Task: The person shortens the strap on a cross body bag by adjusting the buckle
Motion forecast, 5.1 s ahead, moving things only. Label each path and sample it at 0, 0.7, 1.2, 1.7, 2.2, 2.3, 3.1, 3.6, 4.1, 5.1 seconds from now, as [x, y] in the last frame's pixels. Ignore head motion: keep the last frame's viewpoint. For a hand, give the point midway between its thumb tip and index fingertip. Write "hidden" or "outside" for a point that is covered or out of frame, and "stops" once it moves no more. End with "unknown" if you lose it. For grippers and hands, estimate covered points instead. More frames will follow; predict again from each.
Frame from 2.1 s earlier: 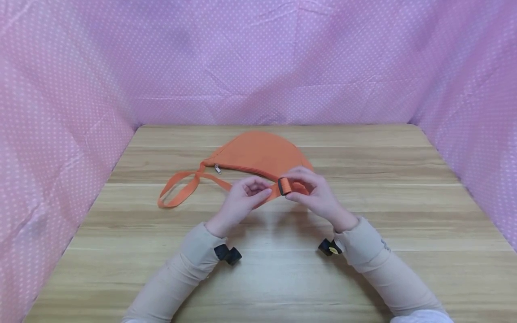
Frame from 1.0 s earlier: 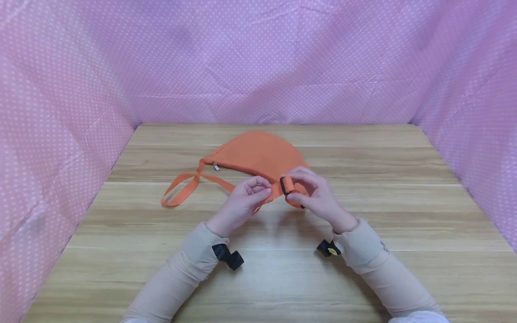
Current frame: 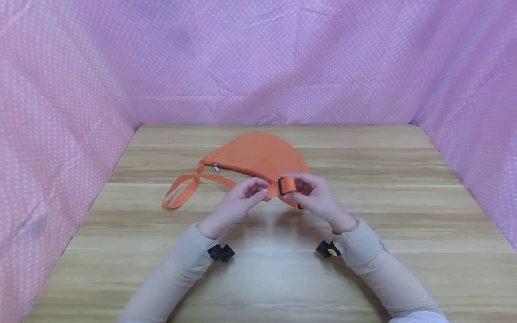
left hand: [269, 190] [270, 188] [269, 189] [267, 191] [267, 190] [266, 191] [255, 188] [262, 189] [268, 189] [258, 197]
right hand: [280, 188] [276, 191] [278, 191] [274, 197] [271, 198] [272, 196] [300, 182] [312, 180] [281, 190] [274, 197]

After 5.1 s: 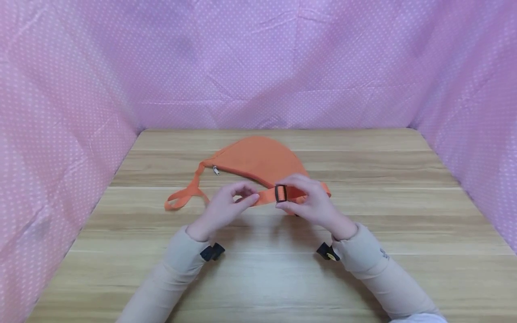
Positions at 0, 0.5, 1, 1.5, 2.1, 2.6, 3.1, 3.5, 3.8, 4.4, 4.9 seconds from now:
left hand: [258, 198] [257, 200] [260, 198] [264, 199] [269, 193] [263, 199] [267, 198] [267, 197] stops

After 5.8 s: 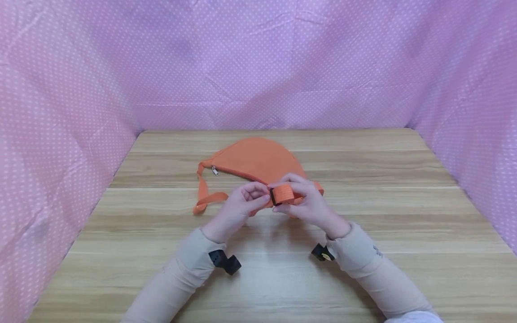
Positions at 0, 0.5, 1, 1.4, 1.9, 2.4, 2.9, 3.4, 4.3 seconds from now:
right hand: [269, 200] [274, 197] [272, 197] [272, 197] [270, 197] [270, 200] [267, 201] [278, 188] [314, 179]

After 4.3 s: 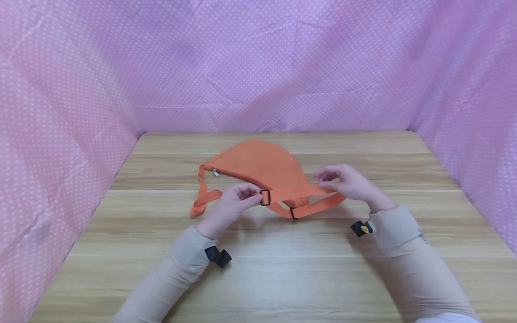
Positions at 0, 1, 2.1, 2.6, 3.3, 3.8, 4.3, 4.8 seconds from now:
left hand: [261, 198] [274, 200] [266, 201] [269, 201] [271, 200] [265, 201] [273, 203] [265, 201]
right hand: [315, 182] [273, 204] [279, 201] [274, 205] [270, 205] [275, 200] [271, 204] [274, 201]

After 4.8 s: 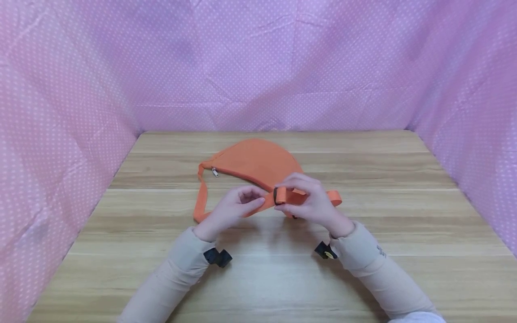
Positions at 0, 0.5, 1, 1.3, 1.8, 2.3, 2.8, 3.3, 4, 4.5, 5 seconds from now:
left hand: [265, 200] [270, 198] [264, 198] [266, 198] [262, 201] [258, 202] [250, 201] [264, 198] [265, 198] [259, 198] [263, 201]
right hand: [273, 200] [270, 204] [270, 204] [269, 205] [272, 203] [286, 198] [315, 192] [289, 194] [277, 200] stops

